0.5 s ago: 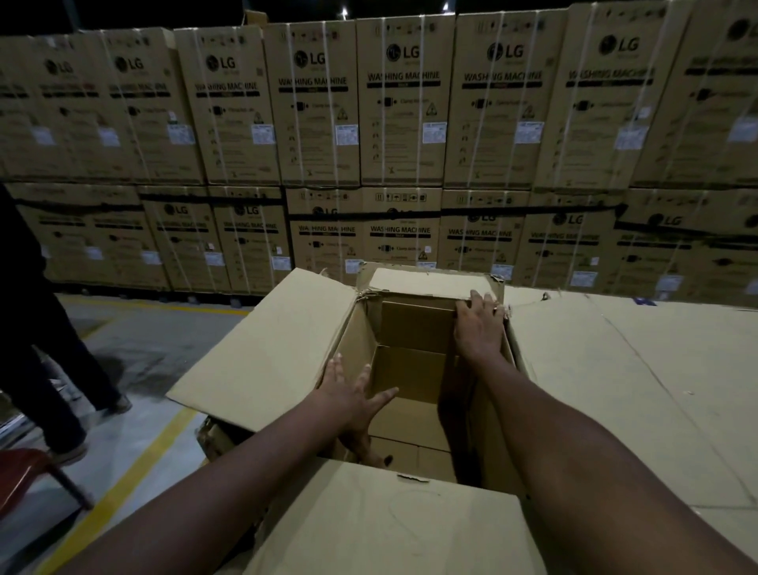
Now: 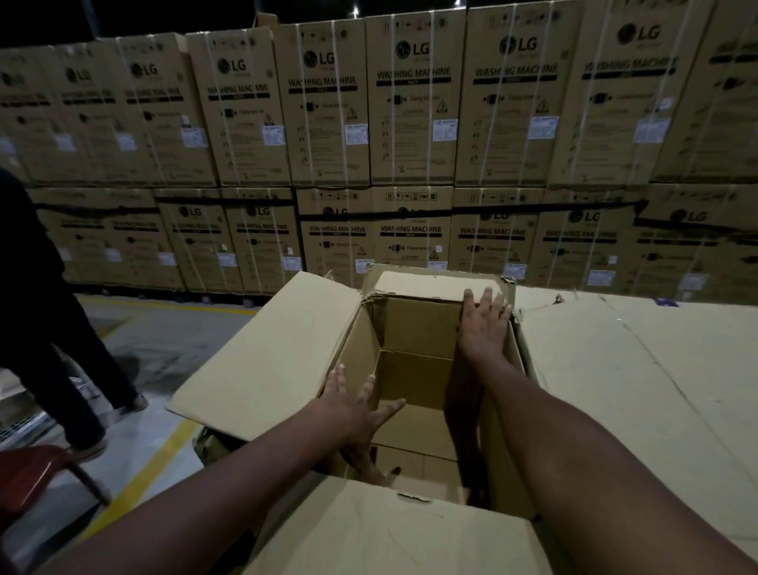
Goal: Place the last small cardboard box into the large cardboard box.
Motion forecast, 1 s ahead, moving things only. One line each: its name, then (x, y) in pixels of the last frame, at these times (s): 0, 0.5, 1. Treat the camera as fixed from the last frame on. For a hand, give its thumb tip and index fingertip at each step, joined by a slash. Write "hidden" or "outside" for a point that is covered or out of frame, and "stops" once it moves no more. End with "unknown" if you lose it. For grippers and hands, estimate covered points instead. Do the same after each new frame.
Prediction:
left hand: (372, 478)/(403, 394) (409, 411)/(409, 363) (409, 392)/(408, 354)
right hand: (469, 325)/(474, 287) (446, 327)/(463, 284) (452, 332)/(471, 288)

